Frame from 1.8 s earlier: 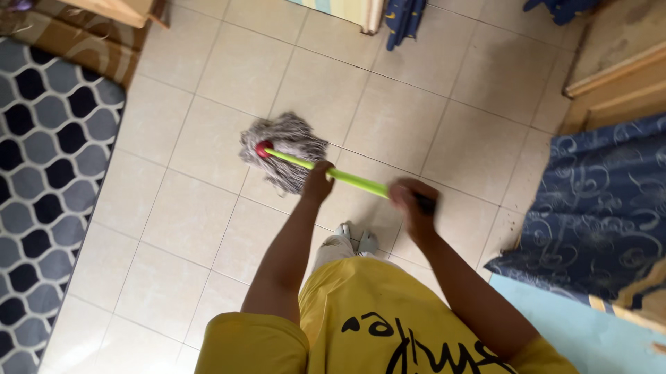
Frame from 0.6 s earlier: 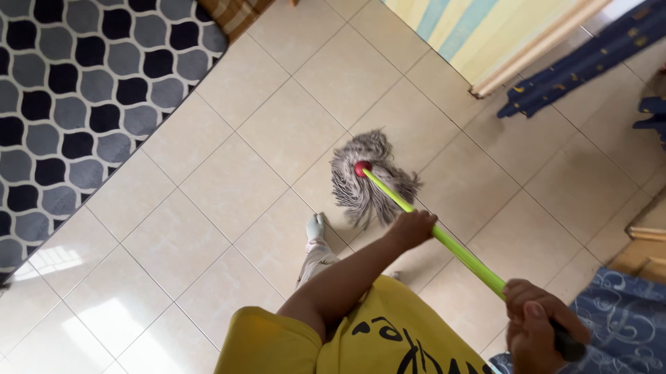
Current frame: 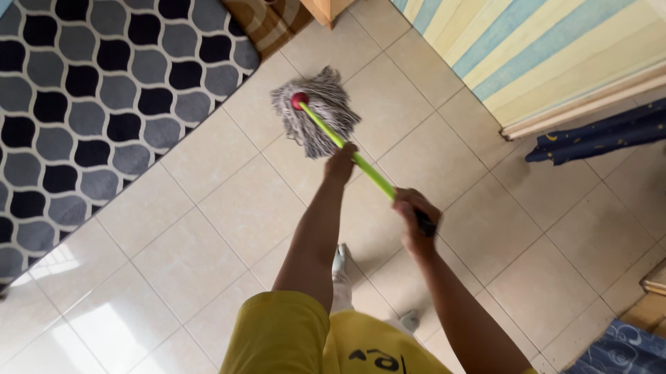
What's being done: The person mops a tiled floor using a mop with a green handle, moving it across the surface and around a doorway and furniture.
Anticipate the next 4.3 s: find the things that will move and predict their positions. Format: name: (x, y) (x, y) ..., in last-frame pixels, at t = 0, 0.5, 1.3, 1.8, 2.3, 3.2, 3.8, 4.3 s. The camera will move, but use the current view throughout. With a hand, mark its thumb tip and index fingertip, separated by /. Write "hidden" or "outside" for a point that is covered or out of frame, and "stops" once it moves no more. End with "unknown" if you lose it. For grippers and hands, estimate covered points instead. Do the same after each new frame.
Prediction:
string mop with green handle: (335, 139) (300, 122) (396, 247) (326, 179) (241, 113) (318, 206) (248, 144) (269, 176)
left hand: (351, 153)/(356, 152) (325, 142)/(325, 133) (436, 276)/(434, 267) (359, 203)/(356, 194) (276, 141)/(276, 139) (354, 256)/(348, 253) (286, 170)/(284, 167) (295, 201)/(302, 201)
right hand: (402, 203)/(398, 209) (353, 176)/(351, 173) (544, 363)/outside (420, 252)/(412, 254) (281, 171)/(279, 176) (357, 328)/(355, 337) (296, 212)/(296, 218) (308, 270)/(302, 265)

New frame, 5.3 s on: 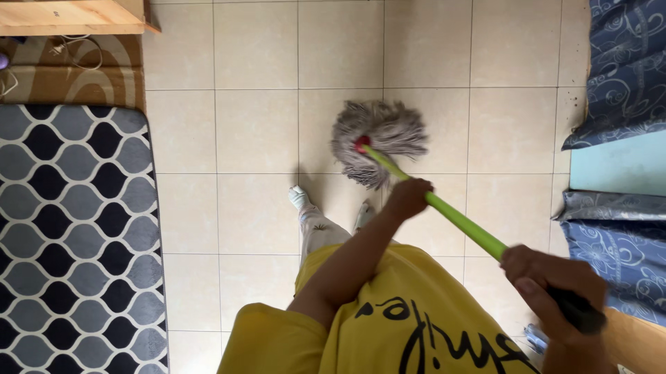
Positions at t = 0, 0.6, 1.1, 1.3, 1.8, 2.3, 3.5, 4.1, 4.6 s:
string mop with green handle: (396, 171) (294, 169) (399, 161) (444, 157) (421, 154) (342, 162) (589, 155) (452, 144) (558, 137)
left hand: (430, 194)/(429, 195) (326, 177)/(323, 180) (425, 184)/(421, 189) (456, 187)/(447, 191) (438, 194)/(432, 194) (371, 185)/(366, 189) (564, 197)/(558, 196) (440, 173)/(435, 175) (525, 177)/(523, 179)
right hand: (518, 279)/(518, 285) (396, 223)/(402, 231) (481, 244)/(489, 256) (444, 238)/(456, 241) (476, 268)/(493, 279) (456, 240)/(470, 254) outside (621, 218)/(639, 231) outside

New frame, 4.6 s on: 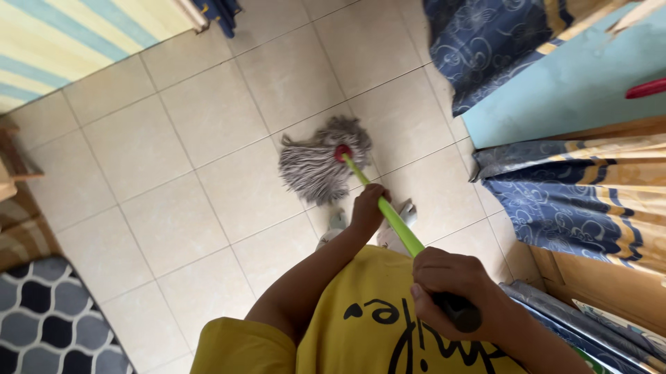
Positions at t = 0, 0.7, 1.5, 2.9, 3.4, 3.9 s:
string mop with green handle: (362, 178) (487, 104) (562, 197) (376, 234) (442, 228) (541, 205)
left hand: (387, 195)/(386, 197) (466, 139)/(466, 140) (552, 234)/(536, 231) (398, 230)/(392, 234) (466, 231)/(469, 229) (537, 216)/(531, 217)
right hand: (417, 288)/(432, 295) (518, 197)/(528, 203) (655, 294)/outside (552, 264)/(546, 272) outside/(663, 323) (633, 320)/(639, 329)

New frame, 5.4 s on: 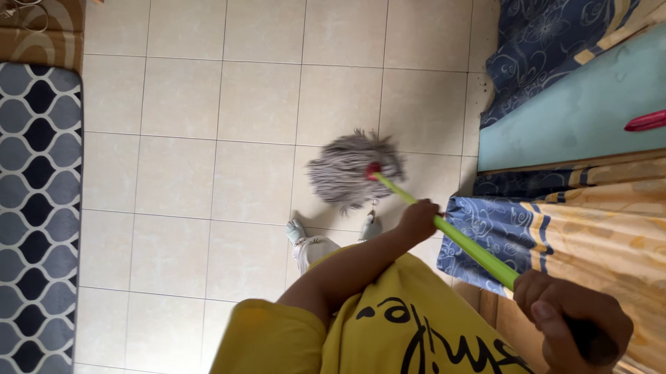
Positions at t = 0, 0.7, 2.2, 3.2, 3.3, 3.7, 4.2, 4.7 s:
string mop with green handle: (406, 195) (308, 165) (300, 191) (102, 147) (96, 150) (138, 156) (163, 162) (98, 149)
left hand: (439, 215)/(434, 216) (353, 183)/(352, 183) (357, 212)/(355, 213) (177, 151)/(163, 138) (169, 152)/(158, 140) (203, 157)/(200, 145) (252, 180)/(248, 173) (195, 153)/(188, 148)
right hand: (540, 305)/(545, 315) (399, 231)/(403, 236) (331, 297)/(340, 306) (114, 133)/(126, 144) (108, 142)/(117, 153) (159, 160)/(156, 160) (91, 199)/(99, 206) (86, 148)/(43, 136)

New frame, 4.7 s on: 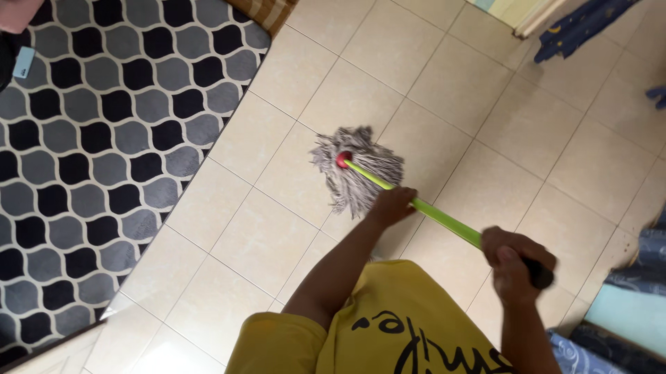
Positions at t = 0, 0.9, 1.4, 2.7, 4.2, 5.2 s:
string mop with green handle: (383, 184) (253, 100) (295, 129) (248, 142) (297, 231) (245, 219)
left hand: (417, 207)/(412, 199) (286, 122)/(287, 115) (332, 152)/(334, 148) (290, 165)/(288, 159) (342, 254)/(337, 252) (286, 237)/(285, 236)
right hand: (509, 252)/(517, 243) (295, 114)/(300, 123) (361, 150)/(353, 147) (308, 183)/(314, 191) (348, 359)/(357, 373) (262, 326)/(265, 335)

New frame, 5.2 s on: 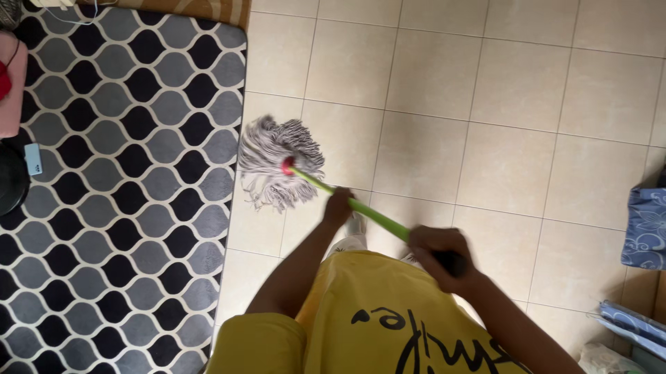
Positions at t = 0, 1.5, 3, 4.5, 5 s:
string mop with green handle: (325, 187) (385, 192) (476, 145) outside (572, 162)
left hand: (356, 200)/(355, 199) (387, 198)/(384, 197) (460, 172)/(456, 173) outside/(661, 196) (531, 177)/(523, 181)
right hand: (418, 251)/(426, 256) (491, 268)/(501, 273) (614, 234)/(629, 242) outside outside

